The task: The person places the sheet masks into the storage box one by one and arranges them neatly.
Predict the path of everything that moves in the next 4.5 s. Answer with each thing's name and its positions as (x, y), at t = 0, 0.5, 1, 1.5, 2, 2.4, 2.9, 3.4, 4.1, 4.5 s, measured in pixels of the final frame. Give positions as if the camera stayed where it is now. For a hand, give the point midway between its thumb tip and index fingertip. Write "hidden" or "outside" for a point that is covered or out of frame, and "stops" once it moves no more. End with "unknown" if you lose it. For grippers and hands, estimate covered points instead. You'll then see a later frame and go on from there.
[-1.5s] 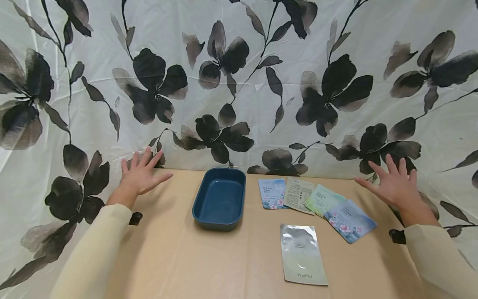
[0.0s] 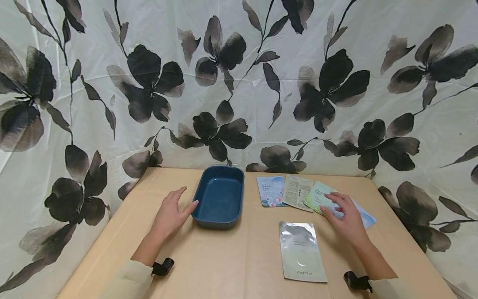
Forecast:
right hand: (323, 203) (315, 212) (309, 217) (307, 219) (305, 224) (305, 225) (303, 226) (303, 226) (303, 228) (305, 230)

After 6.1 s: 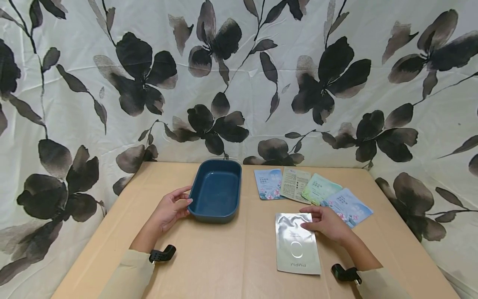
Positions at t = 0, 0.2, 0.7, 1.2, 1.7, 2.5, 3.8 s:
silver sheet mask packet: (297, 243) (297, 244) (294, 241) (288, 237) (281, 230) (263, 220) (237, 199)
right hand: (300, 220) (299, 219) (298, 218) (294, 214) (287, 208) (271, 197) (248, 178)

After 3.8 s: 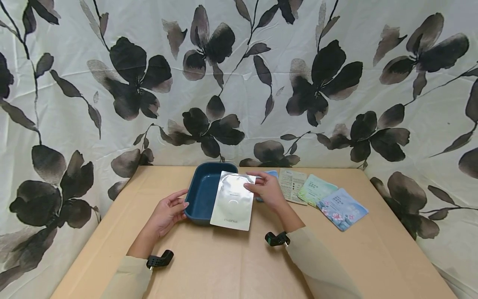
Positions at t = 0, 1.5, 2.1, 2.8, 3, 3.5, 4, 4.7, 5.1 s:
silver sheet mask packet: (233, 201) (216, 188) (214, 194) (212, 196) (212, 197) (213, 197) stops
right hand: (244, 180) (225, 169) (221, 174) (219, 179) (220, 179) (220, 180) (220, 181) (225, 180) (233, 179)

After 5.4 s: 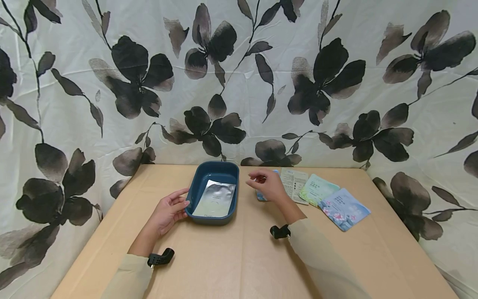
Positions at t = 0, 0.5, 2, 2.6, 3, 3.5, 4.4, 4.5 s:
right hand: (246, 180) (269, 181) (340, 189) (361, 195) (363, 196) (365, 201) (360, 207) (361, 208)

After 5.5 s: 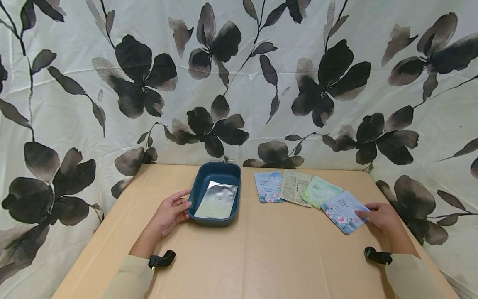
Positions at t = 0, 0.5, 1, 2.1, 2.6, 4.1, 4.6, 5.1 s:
blue floral sheet mask packet: (347, 212) (345, 210) (345, 210) (342, 209) (340, 209) (326, 214) (317, 210) (306, 210)
right hand: (364, 211) (362, 208) (361, 208) (360, 203) (357, 202) (341, 202) (331, 198) (318, 197)

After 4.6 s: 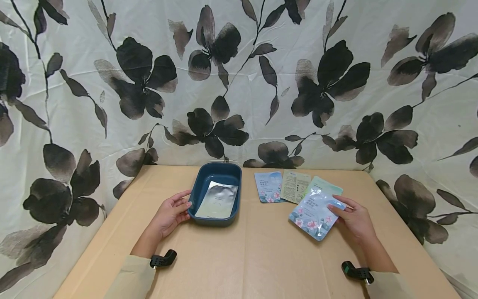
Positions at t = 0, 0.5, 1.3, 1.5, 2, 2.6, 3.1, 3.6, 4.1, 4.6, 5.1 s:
blue floral sheet mask packet: (317, 214) (305, 213) (291, 213) (287, 212) (278, 211) (266, 206) (255, 202) (242, 195) (228, 194) (220, 192) (215, 193)
right hand: (331, 202) (318, 200) (303, 199) (299, 198) (289, 195) (276, 190) (266, 185) (252, 179) (239, 178) (228, 174) (220, 175)

